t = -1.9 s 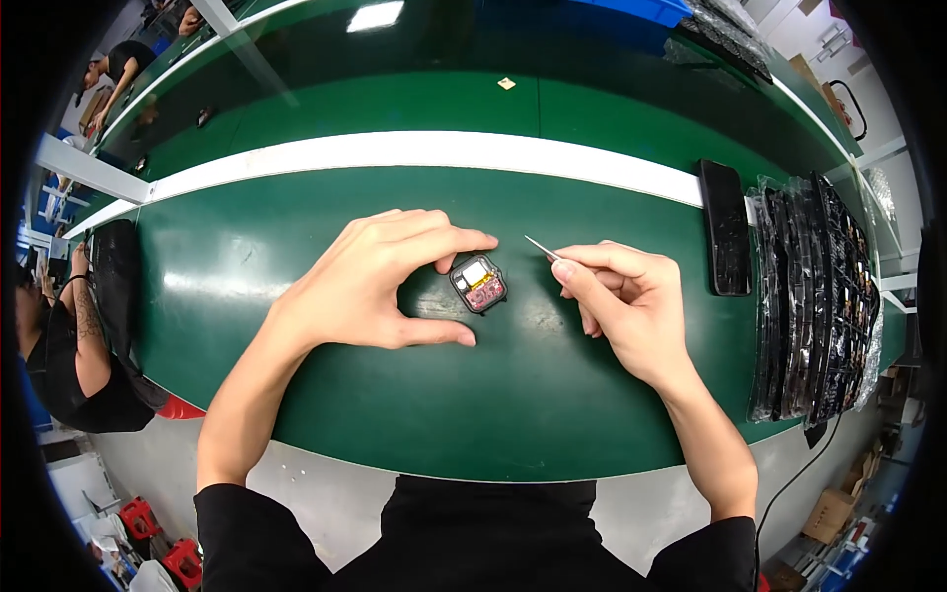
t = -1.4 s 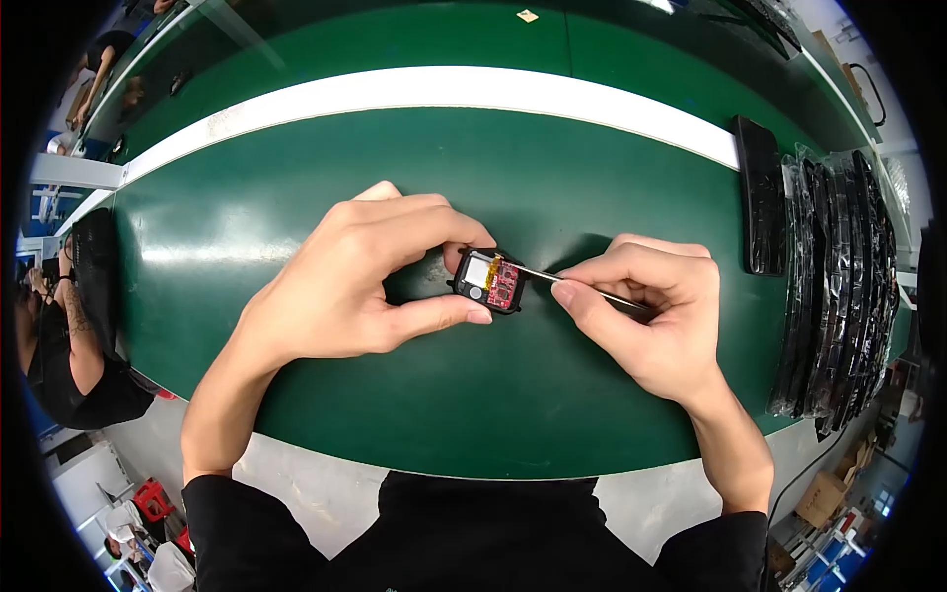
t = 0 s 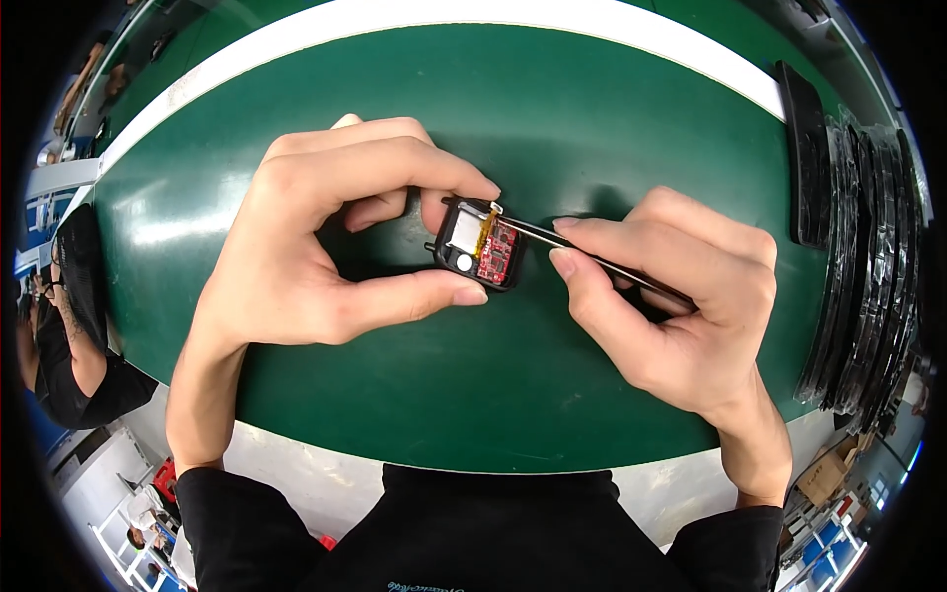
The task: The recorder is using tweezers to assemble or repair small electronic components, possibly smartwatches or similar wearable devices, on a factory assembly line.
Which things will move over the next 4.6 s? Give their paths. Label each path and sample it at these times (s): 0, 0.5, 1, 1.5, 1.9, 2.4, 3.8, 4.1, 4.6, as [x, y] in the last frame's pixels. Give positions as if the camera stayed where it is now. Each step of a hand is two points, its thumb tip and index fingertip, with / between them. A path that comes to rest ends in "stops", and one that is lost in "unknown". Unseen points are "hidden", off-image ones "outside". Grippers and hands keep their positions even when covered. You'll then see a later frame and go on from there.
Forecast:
metal tweezers: [595, 260] [591, 263] [592, 258] [555, 237] [584, 268] stops
open black smartwatch case with red circuit board: [479, 244] [480, 247] [477, 236] [480, 238] [469, 256] stops
left hand: [442, 299]/[474, 192] [442, 309]/[475, 195] [440, 301]/[475, 184] [442, 298]/[476, 190] [436, 331]/[466, 204] [436, 326]/[470, 212] [436, 330]/[463, 226] stops
right hand: [576, 253]/[572, 228] [573, 256]/[559, 233] [578, 252]/[573, 220] [567, 250]/[558, 219] [571, 259]/[559, 237] [567, 266]/[556, 249] [563, 266]/[551, 252] stops

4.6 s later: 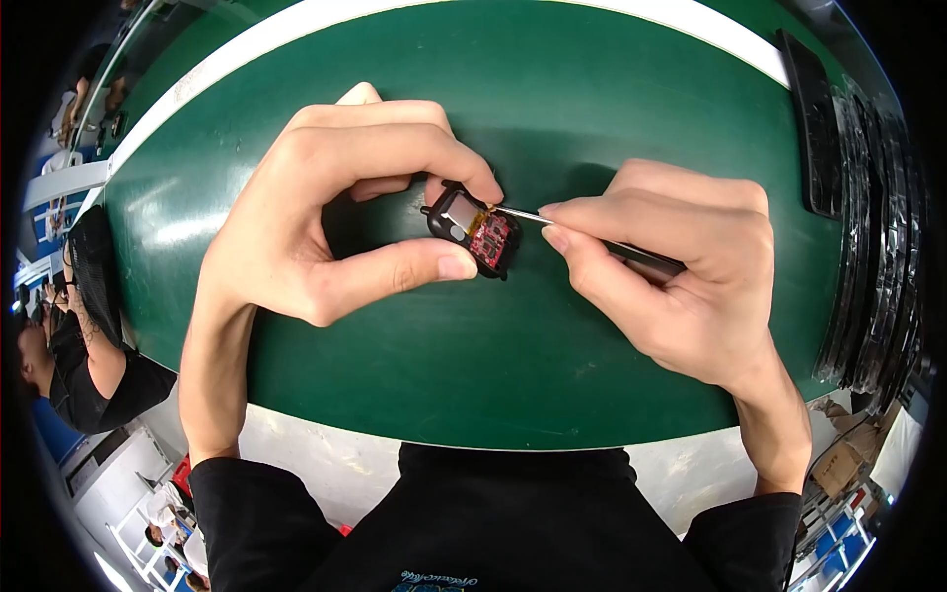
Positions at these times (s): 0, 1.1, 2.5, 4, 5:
open black smartwatch case with red circuit board: [473, 229] [471, 231] [472, 229] [493, 207] [502, 203]
left hand: [441, 296]/[468, 196] [441, 296]/[473, 202] [444, 293]/[478, 193] [469, 257]/[496, 170] [486, 251]/[503, 170]
right hand: [576, 230]/[559, 221] [568, 232]/[552, 218] [571, 238]/[561, 224] [569, 222]/[566, 204] [573, 218]/[583, 220]

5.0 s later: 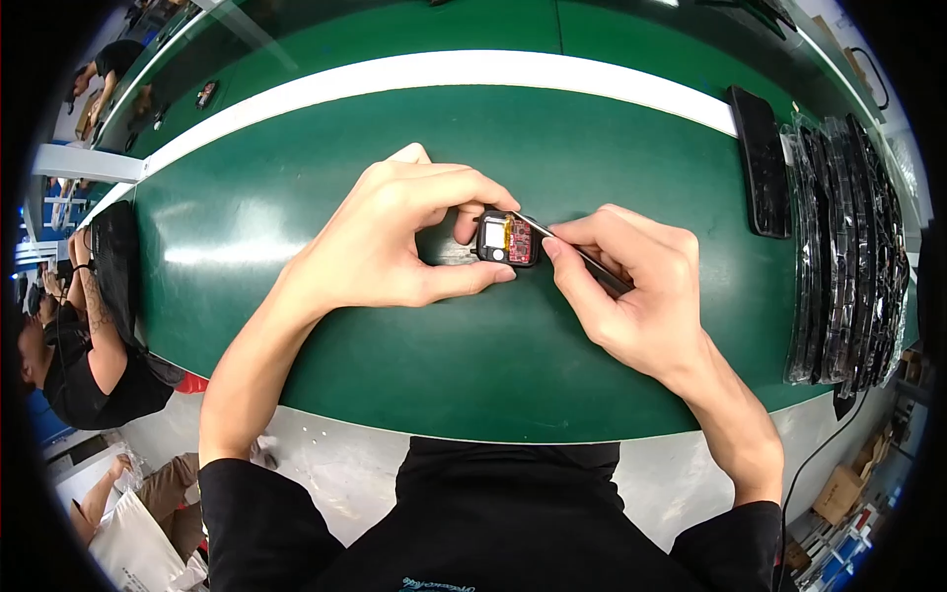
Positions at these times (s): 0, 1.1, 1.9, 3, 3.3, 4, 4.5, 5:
metal tweezers: [574, 252] [596, 233] [588, 206] [573, 190] [611, 154] [623, 148] [594, 201] [598, 224]
open black smartwatch case with red circuit board: hidden hidden outside outside outside [549, 175] [533, 208] [526, 213]
right hand: [559, 248]/[566, 249] [580, 229]/[586, 220] [574, 208]/[578, 190] [563, 195]/[566, 182] [604, 156]/[606, 152] [621, 157]/[616, 153] [592, 212]/[588, 199] [594, 226]/[589, 222]

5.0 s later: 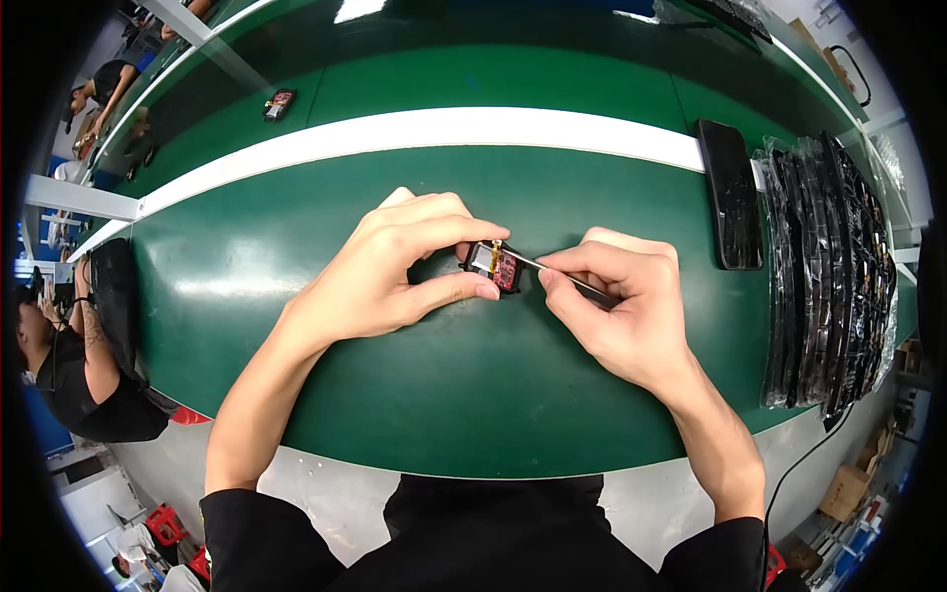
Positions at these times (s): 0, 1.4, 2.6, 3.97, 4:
metal tweezers: [559, 275] [561, 275] [575, 260] [565, 318] [584, 327]
open black smartwatch case with red circuit board: [493, 266] [486, 268] [489, 267] [539, 304] [559, 315]
left hand: [482, 304]/[504, 238] [464, 301]/[486, 242] [478, 308]/[496, 240] [429, 200]/[444, 162] [427, 183]/[438, 149]
right hand: [555, 278]/[551, 274] [555, 274]/[548, 262] [568, 265]/[564, 255] [542, 346]/[570, 287] [560, 357]/[593, 302]

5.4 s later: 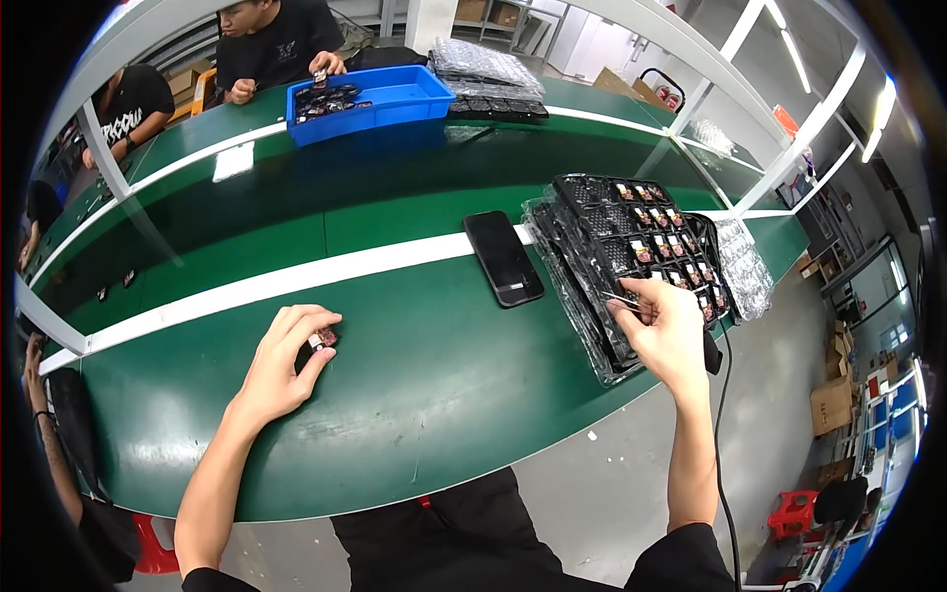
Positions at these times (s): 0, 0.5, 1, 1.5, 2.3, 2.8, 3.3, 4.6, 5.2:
metal tweezers: [624, 302] [422, 339] [379, 326] [382, 345] [379, 345] [381, 344] [380, 344] [379, 347] [377, 353]
open black smartwatch case with red circuit board: [323, 339] [334, 344] [332, 348] [334, 348] [334, 348] [335, 348] [335, 349] [330, 358] [333, 362]
left hand: [327, 357]/[335, 322] [340, 372]/[339, 317] [344, 381]/[339, 338] [342, 386]/[337, 340] [339, 383]/[336, 338] [338, 382]/[337, 336] [336, 381]/[335, 336] [330, 390]/[330, 343] [331, 390]/[332, 353]
right hand: [616, 308]/[626, 287] [422, 350]/[421, 338] [374, 329]/[374, 331] [375, 347]/[377, 346] [374, 345]/[375, 346] [376, 343]/[378, 345] [374, 344]/[376, 347] [376, 350]/[370, 345] [371, 354]/[366, 350]

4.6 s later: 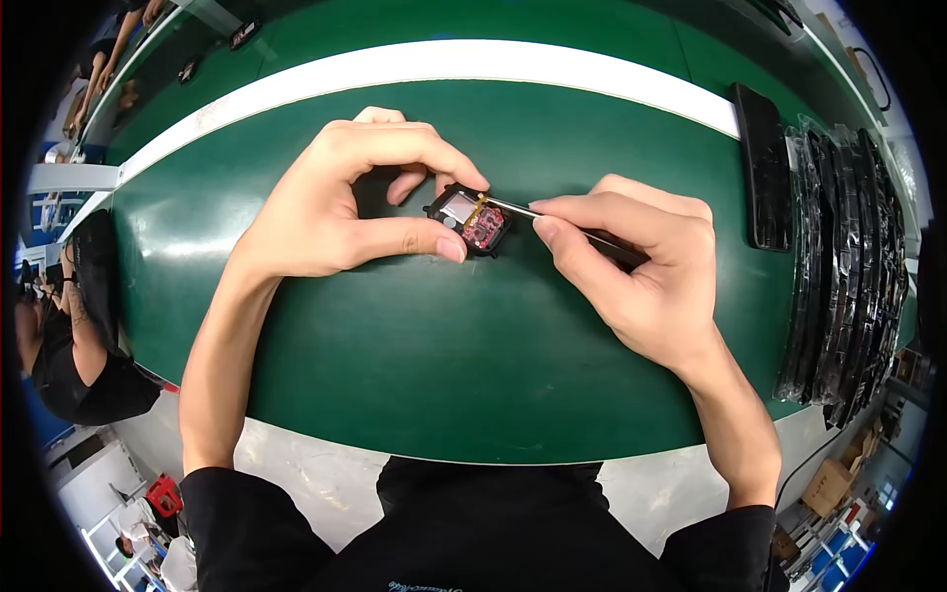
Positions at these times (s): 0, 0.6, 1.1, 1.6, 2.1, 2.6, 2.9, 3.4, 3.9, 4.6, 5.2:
metal tweezers: [565, 226] [559, 237] [568, 239] [553, 212] [539, 220] [897, 158] [902, 176] [652, 144] [625, 133] [561, 173] [572, 235]
open black smartwatch case with red circuit board: [469, 219] [470, 225] [468, 225] [480, 215] [527, 243] [822, 190] [878, 186] hidden hidden hidden hidden
open black smartwatch case with red circuit board: [244, 33] [244, 33] [244, 33] [244, 33] [244, 33] [307, 5] outside [439, 158] [405, 285] [382, 282] [456, 227]
left hand: [450, 270]/[473, 189] [451, 268]/[471, 206] [446, 271]/[469, 205] [457, 268]/[491, 189] [431, 193]/[457, 140] [352, 17]/outside [346, 12]/outside [466, 159]/[493, 108] [516, 246]/[507, 183] [485, 251]/[499, 180] [469, 263]/[494, 194]
right hand: [556, 229]/[550, 217] [548, 234]/[541, 225] [555, 234]/[543, 217] [523, 246]/[526, 194] [528, 276]/[550, 212] [885, 166]/[892, 174] [890, 172]/[893, 186] [630, 146]/[625, 141] [627, 141]/[614, 141] [559, 191]/[557, 180] [564, 239]/[565, 232]

